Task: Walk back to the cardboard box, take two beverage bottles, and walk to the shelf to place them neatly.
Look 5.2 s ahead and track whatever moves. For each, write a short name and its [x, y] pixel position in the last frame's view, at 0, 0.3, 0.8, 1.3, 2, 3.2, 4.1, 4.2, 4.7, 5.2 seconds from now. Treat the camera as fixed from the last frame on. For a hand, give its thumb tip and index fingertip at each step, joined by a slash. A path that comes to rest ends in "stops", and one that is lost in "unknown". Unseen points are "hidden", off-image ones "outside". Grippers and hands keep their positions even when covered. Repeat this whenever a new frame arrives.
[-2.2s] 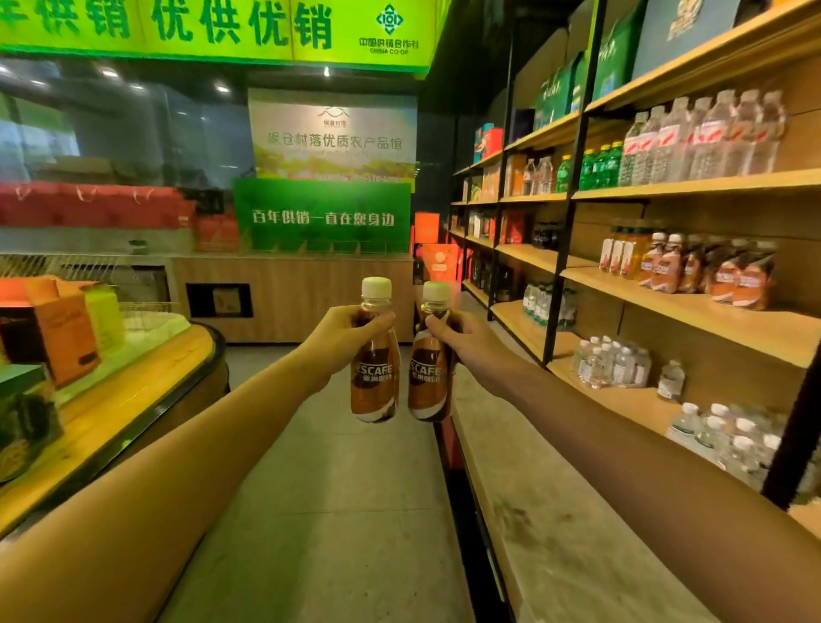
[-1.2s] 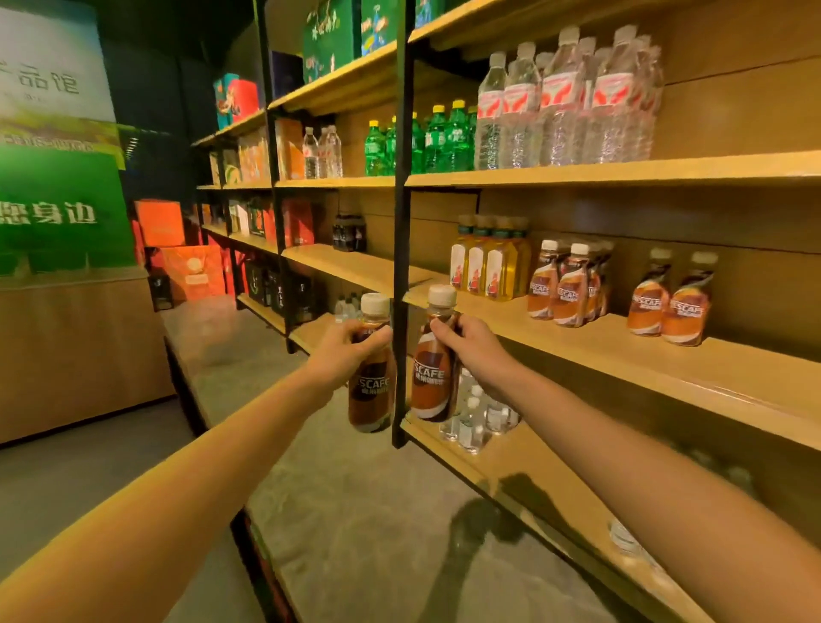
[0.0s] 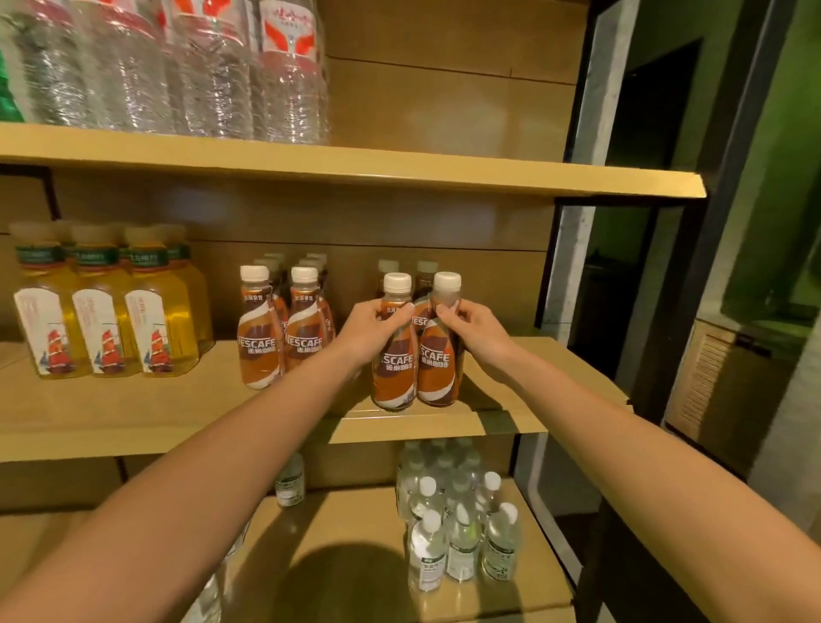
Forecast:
Nescafe coffee bottle: [395, 344] [398, 336] [395, 334] [384, 325] [386, 319] hidden hidden hidden hidden hidden
Nescafe coffee bottle: [440, 342] [441, 335] [441, 334] [426, 325] [424, 319] hidden hidden hidden hidden hidden
left hand: [411, 307]/[412, 309] [413, 301]/[413, 302] [413, 373]/[388, 368] [402, 360]/[373, 358] [404, 354]/[360, 338] unknown
right hand: [435, 309]/[429, 312] [436, 307]/[430, 306] [421, 372]/[449, 361] [418, 362]/[433, 350] [418, 356]/[446, 334] unknown

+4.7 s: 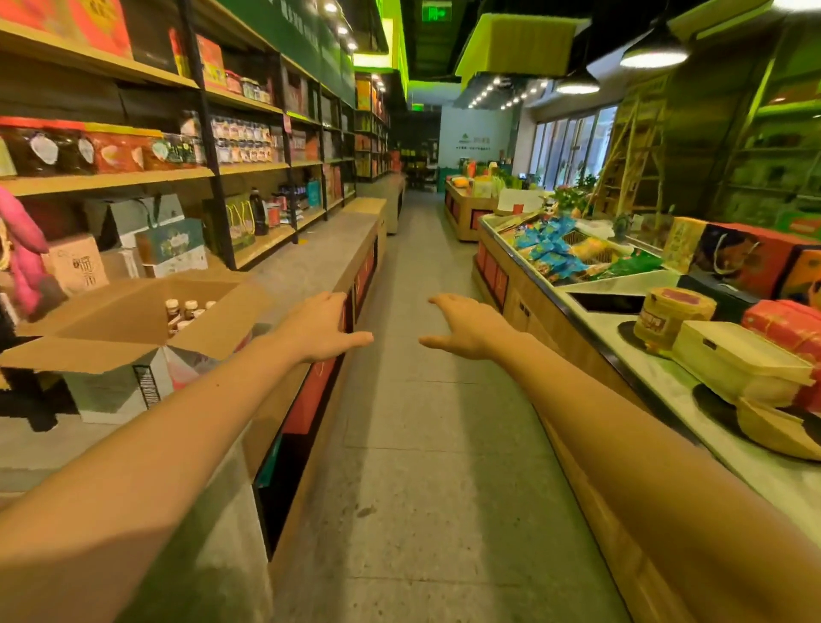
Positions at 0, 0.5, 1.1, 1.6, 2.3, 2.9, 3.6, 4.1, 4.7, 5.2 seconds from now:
Nescafe coffee bottle: hidden hidden hidden [196, 328] [192, 342] [179, 333] [123, 267] [89, 296] hidden hidden
Nescafe coffee bottle: hidden hidden hidden [208, 319] [191, 333] [187, 327] [122, 254] [60, 271] hidden hidden
left hand: [374, 333]/[344, 291] [320, 279]/[293, 256] [213, 276]/[188, 263] [200, 322]/[164, 320] [201, 341]/[190, 336] [179, 328]/[169, 329] [109, 257]/[86, 264] [50, 273]/[39, 278] unknown
right hand: [417, 338]/[429, 295] [332, 275]/[333, 251] [217, 276]/[214, 272] [209, 319]/[187, 318] [190, 338]/[181, 341] [183, 331]/[171, 336] [108, 252]/[88, 254] [27, 260]/[10, 268] unknown

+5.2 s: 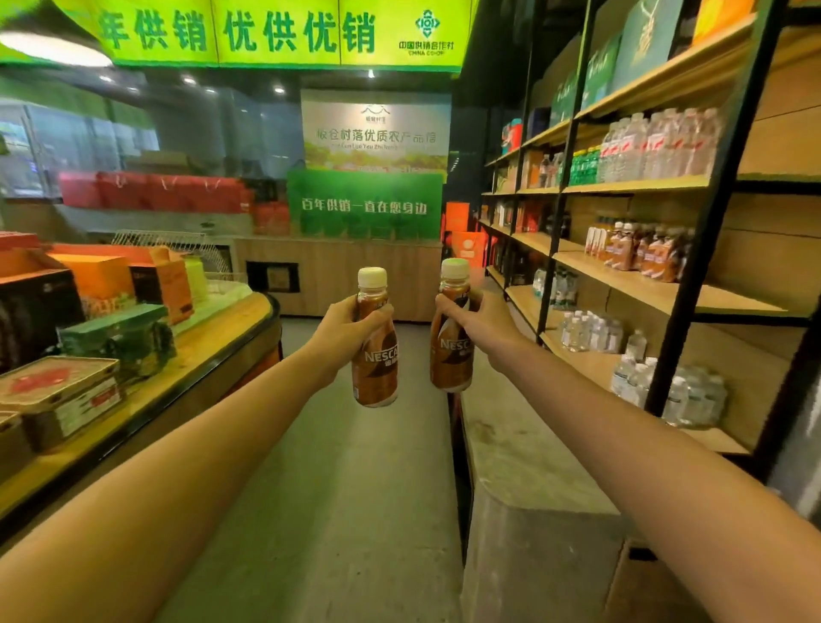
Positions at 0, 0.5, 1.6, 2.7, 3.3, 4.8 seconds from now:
Nescafe coffee bottle: [373, 338] [362, 283] [473, 241] [597, 243] [618, 247] [651, 255]
Nescafe coffee bottle: [452, 326] [407, 283] [493, 246] [600, 242] [620, 246] [646, 250]
left hand: [391, 306]/[386, 299] [373, 260]/[372, 258] [479, 231]/[481, 231] [610, 233]/[621, 234] [631, 239]/[643, 238] [642, 271]/[653, 280]
right hand: [436, 294]/[442, 292] [395, 259]/[400, 260] [490, 235]/[494, 237] [618, 236]/[629, 239] [638, 242]/[649, 244] [644, 275]/[665, 281]

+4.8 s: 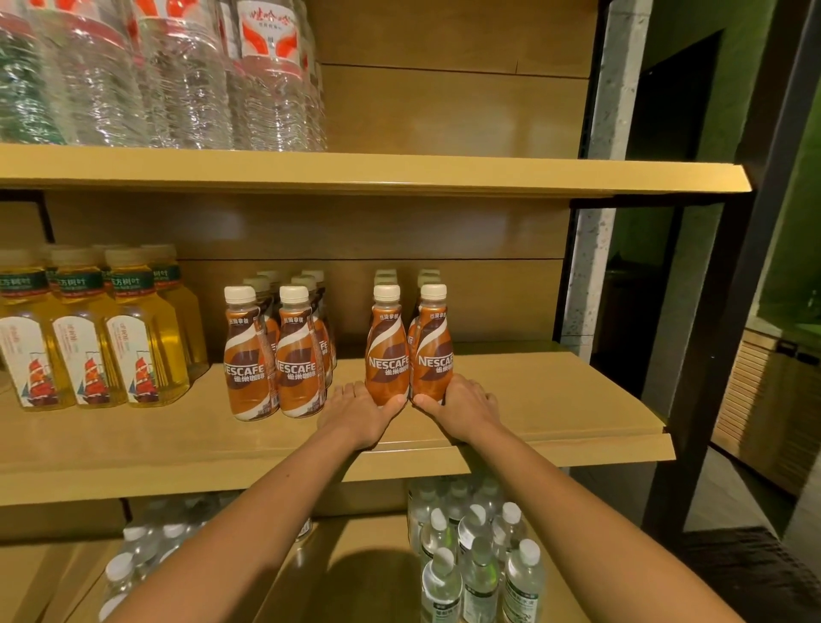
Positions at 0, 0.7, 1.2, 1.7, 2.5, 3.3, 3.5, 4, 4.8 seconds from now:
left hand: [407, 388]/[372, 388] [518, 467]/[495, 391] unknown
right hand: [413, 394]/[439, 384] [550, 456]/[588, 403] unknown

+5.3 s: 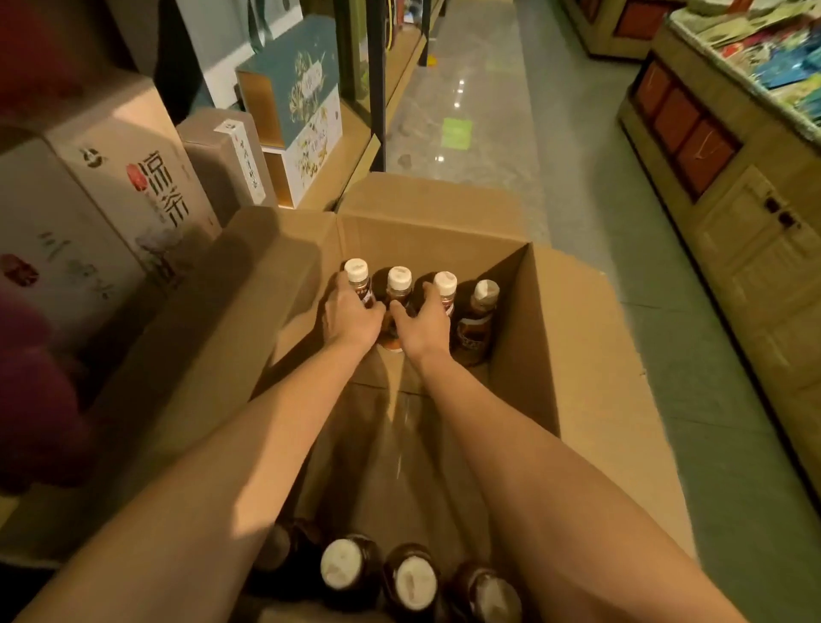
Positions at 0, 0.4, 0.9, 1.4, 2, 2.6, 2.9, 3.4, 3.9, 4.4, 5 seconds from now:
Nescafe coffee bottle: [361, 290] [358, 293] [363, 296] [354, 253] [340, 325] hidden hidden hidden hidden hidden hidden
Nescafe coffee bottle: [398, 302] [398, 299] [401, 298] [403, 259] [512, 282] hidden hidden hidden hidden hidden hidden
left hand: [377, 302]/[345, 270] [370, 302]/[346, 277] [378, 295]/[354, 278] [375, 247]/[360, 229] [389, 227]/[323, 176] unknown
right hand: [393, 304]/[424, 282] [385, 306]/[410, 284] [388, 300]/[406, 285] [381, 251]/[403, 235] [458, 204]/[461, 141] unknown

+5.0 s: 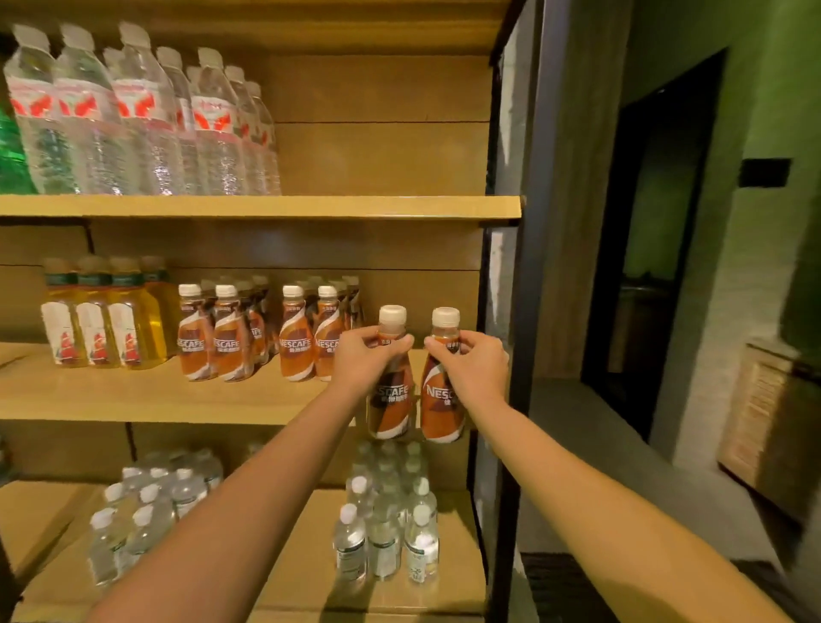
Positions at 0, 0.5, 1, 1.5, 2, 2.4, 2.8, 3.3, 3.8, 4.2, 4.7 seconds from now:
Nescafe coffee bottle: [390, 374] [399, 339] [400, 337] [404, 335] [406, 322] [404, 321] [397, 320] [397, 320] hidden hidden hidden
Nescafe coffee bottle: [443, 376] [434, 342] [434, 338] [437, 336] [436, 324] [434, 323] [426, 320] [426, 320] hidden hidden hidden
left hand: [412, 336]/[402, 326] [415, 310]/[410, 302] [415, 324]/[402, 311] [419, 361]/[398, 360] [417, 347]/[393, 346] [415, 349]/[381, 336] [420, 362]/[405, 330] [655, 463]/[618, 373] unknown
right hand: [431, 334]/[442, 333] [423, 310]/[435, 309] [420, 321]/[443, 315] [420, 365]/[440, 372] [424, 347]/[452, 340] [424, 348]/[456, 333] [422, 363]/[441, 338] [634, 441]/[680, 394] unknown

